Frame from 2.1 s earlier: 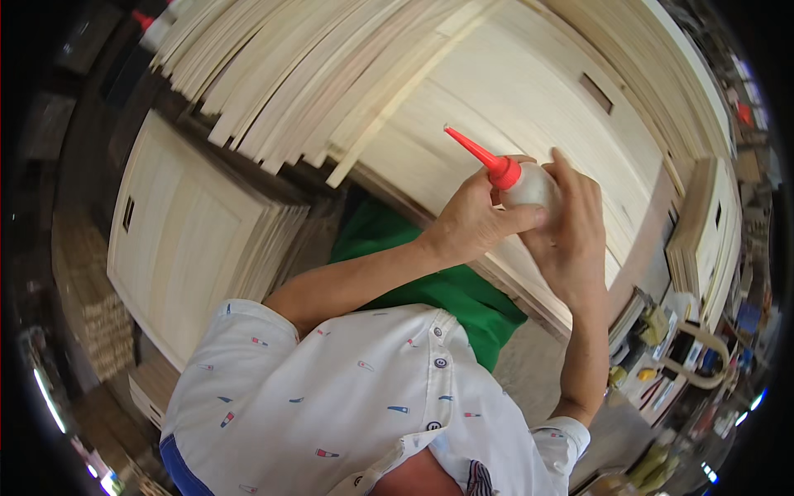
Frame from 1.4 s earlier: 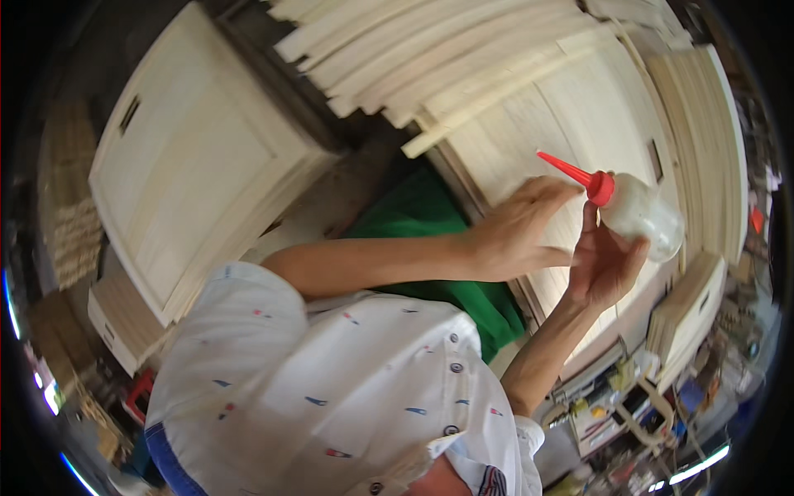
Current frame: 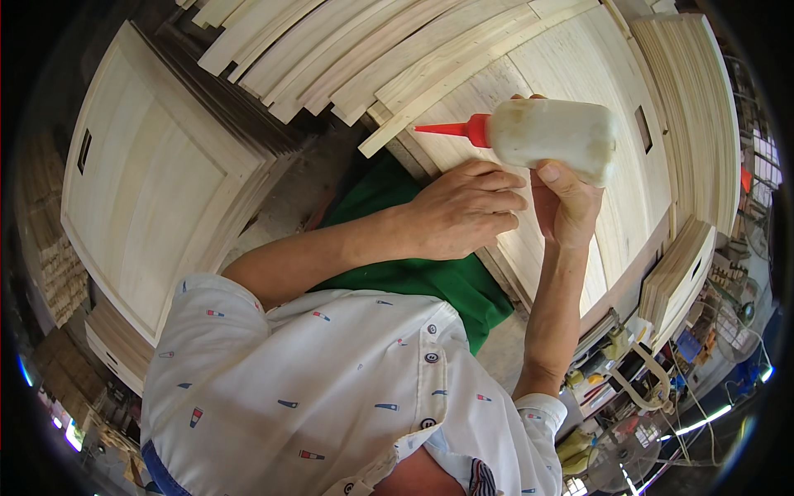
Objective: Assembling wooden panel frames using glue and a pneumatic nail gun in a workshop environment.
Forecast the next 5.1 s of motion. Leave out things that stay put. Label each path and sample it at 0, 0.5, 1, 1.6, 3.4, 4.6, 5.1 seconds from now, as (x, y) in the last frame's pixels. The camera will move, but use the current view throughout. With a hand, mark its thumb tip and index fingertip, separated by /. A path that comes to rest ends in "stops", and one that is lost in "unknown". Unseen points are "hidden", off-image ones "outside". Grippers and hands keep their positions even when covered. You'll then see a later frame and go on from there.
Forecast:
white glue bottle with red nozzle: (543, 136) (549, 135) (599, 106) (629, 78) (688, 106) (690, 243) (673, 274)
left hand: (492, 241)/(508, 225) (492, 239)/(501, 225) (489, 246)/(508, 227) (492, 241)/(506, 226) (473, 245)/(495, 228) (452, 228)/(479, 211) (460, 224)/(487, 208)
right hand: (541, 162)/(557, 108) (544, 160)/(565, 112) (597, 117)/(614, 91) (631, 82)/(638, 65) (686, 100)/(692, 100) (692, 238)/(695, 239) (675, 271)/(679, 269)

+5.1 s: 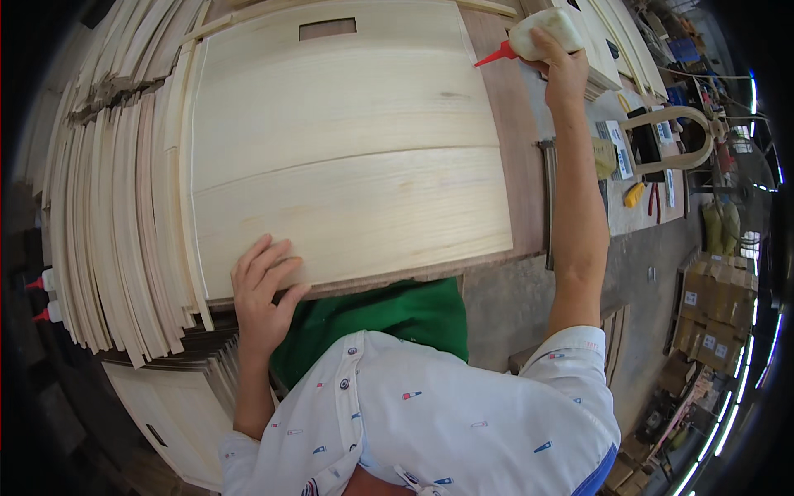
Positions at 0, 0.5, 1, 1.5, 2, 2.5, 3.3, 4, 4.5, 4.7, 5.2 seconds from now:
white glue bottle with red nozzle: (542, 36) (570, 111) (585, 190) (606, 241) (263, 242) (248, 247) (551, 251) (652, 153) hidden hidden hidden
left hand: (303, 290)/(295, 266) (298, 283)/(295, 258) (296, 281)/(294, 256) (281, 277)/(282, 248) (210, 213)/(215, 163) (209, 207)/(215, 162) (195, 225)/(202, 175) (184, 241)/(181, 227) (195, 316)/(191, 307) (189, 313)/(186, 306) (190, 296)/(179, 280)
right hand: (535, 32)/(542, 24) (567, 107)/(573, 93) (585, 188)/(593, 167) (613, 244)/(619, 217) (257, 275)/(263, 210) (240, 282)/(243, 219) (549, 260)/(570, 225) (661, 141)/(660, 122) (392, 79)/(363, 59) (490, 75)/(467, 54) (578, 90)/(569, 74)

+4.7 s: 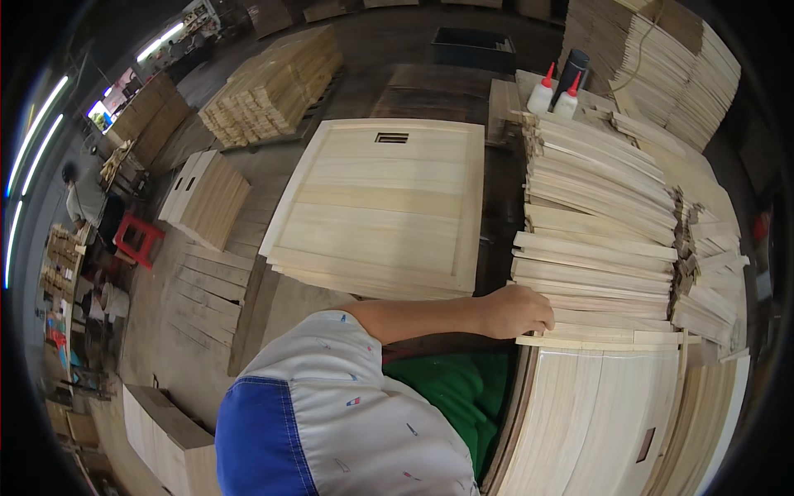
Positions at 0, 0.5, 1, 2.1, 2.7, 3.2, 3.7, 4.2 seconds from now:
long pale wooden strip: hidden hidden hidden (693, 278) (608, 365) (614, 352) (602, 347) (620, 350)
left hand: (544, 332)/(547, 327) (551, 335)/(566, 332) (629, 297)/(634, 297) (680, 263)/(675, 263) (530, 366)/(560, 345) (538, 358)/(570, 345) (531, 349)/(557, 338) (588, 331)/(610, 327)
right hand: outside outside outside outside (626, 365)/(631, 373) (632, 348)/(639, 360) (602, 453)/(605, 448) outside

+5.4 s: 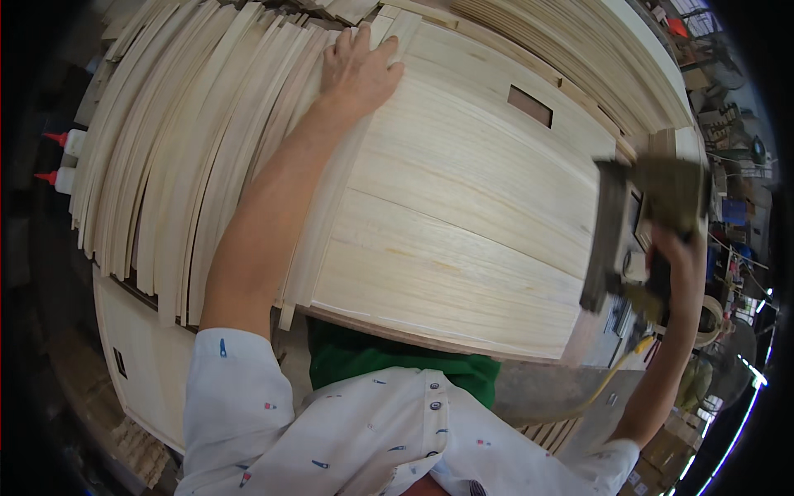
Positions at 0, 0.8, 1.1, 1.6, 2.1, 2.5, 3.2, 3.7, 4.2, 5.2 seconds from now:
olive-green pneumatic nail gun: (651, 217) (479, 28) (480, 35) (534, 237) (451, 294) (416, 297) (387, 289) (563, 224) (541, 88) (466, 68)
long pale wooden strip: (344, 164) (350, 173) (346, 176) (332, 173) (322, 181) (351, 162) (348, 167) (339, 180) stops
left hand: (394, 63)/(392, 37) (395, 65)/(397, 40) (396, 66)/(396, 40) (385, 95)/(371, 52) (324, 245)/(325, 203) (343, 236)/(349, 191) (340, 238)/(347, 198) (305, 302)/(305, 259) (297, 301)/(301, 269) (297, 304)/(300, 275)
right hand: (661, 225)/(657, 224) (461, 2)/(466, 5) (453, 1)/(459, 4) (540, 269)/(550, 253) (449, 338)/(469, 319) (412, 350)/(431, 325) (395, 347)/(404, 310) (560, 250)/(569, 240) (541, 79)/(541, 81) (459, 54)/(464, 57)

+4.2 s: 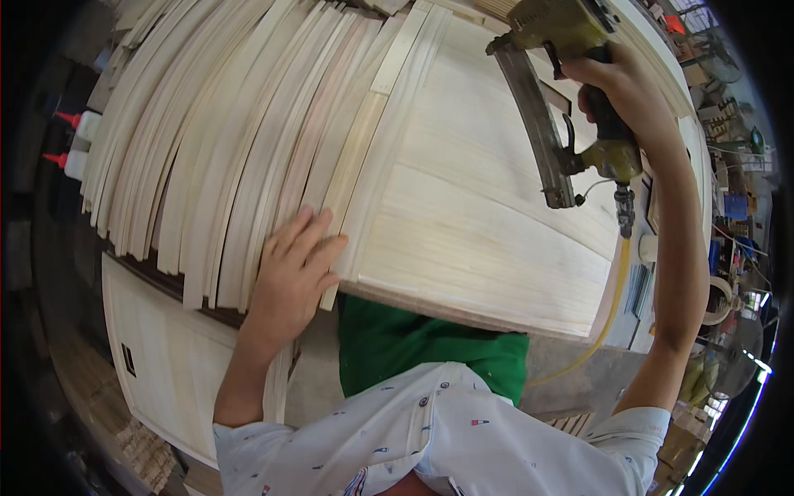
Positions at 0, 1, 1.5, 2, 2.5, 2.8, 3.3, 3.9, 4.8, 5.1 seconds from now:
olive-green pneumatic nail gun: (568, 74) (498, 56) (498, 79) (489, 123) (463, 162) (444, 200) (607, 248) (638, 289) (622, 282) (624, 283)
left hand: (333, 279)/(339, 243) (333, 282)/(339, 250) (335, 276)/(341, 244) (335, 272)/(343, 241) (335, 270)/(342, 239) (334, 267)/(337, 229) (318, 260)/(322, 222) (303, 238)/(301, 203) (225, 162)/(219, 154) (192, 160)/(191, 149)
right hand: (570, 65)/(567, 69) (494, 43)/(497, 46) (490, 78)/(501, 79) (489, 139)/(503, 139) (467, 201)/(481, 188) (454, 253)/(463, 223) (607, 286)/(611, 271) (628, 312)/(648, 296) (614, 303)/(636, 291) (623, 303)/(640, 292)

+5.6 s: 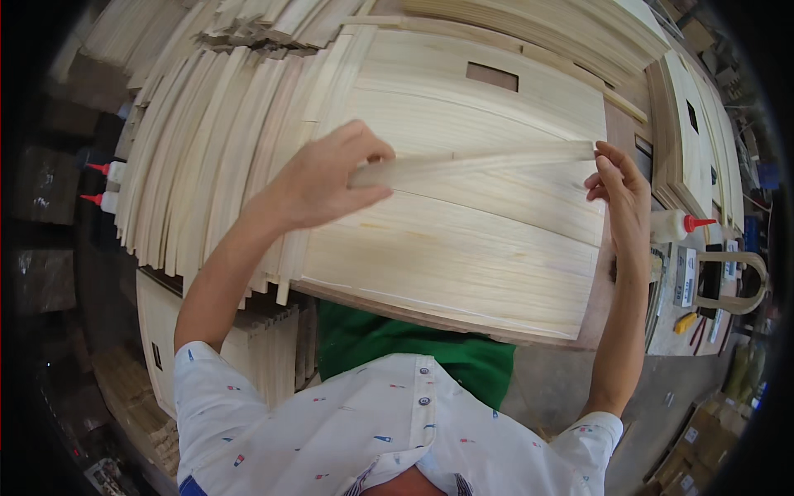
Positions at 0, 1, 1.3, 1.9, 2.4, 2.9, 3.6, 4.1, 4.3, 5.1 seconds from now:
olive-green pneumatic nail gun: (629, 269) (617, 268) (617, 268) (617, 268) (617, 268) (617, 268) (629, 285) (669, 183) (642, 116) (621, 96)
long pale wooden strip: (471, 162) (495, 101) (498, 61) (496, 54) (489, 53) (499, 59) (468, 50) (481, 55) stops
left hand: (371, 190)/(378, 159) (442, 98)/(444, 82) (468, 59)/(470, 47) (466, 51)/(464, 40) (453, 45)/(454, 36) (456, 46)/(457, 40) (524, 67)/(526, 61) (521, 66)/(519, 45) (525, 68)/(522, 47) (431, 61)/(426, 40)
right hand: (600, 158)/(594, 147) (636, 161)/(625, 157) (630, 114)/(621, 117) (611, 94)/(613, 100) (594, 87)/(594, 88) (603, 97)/(606, 93) (615, 307)/(654, 285) (672, 190)/(672, 206) (642, 104)/(643, 119) (621, 89)/(625, 102)

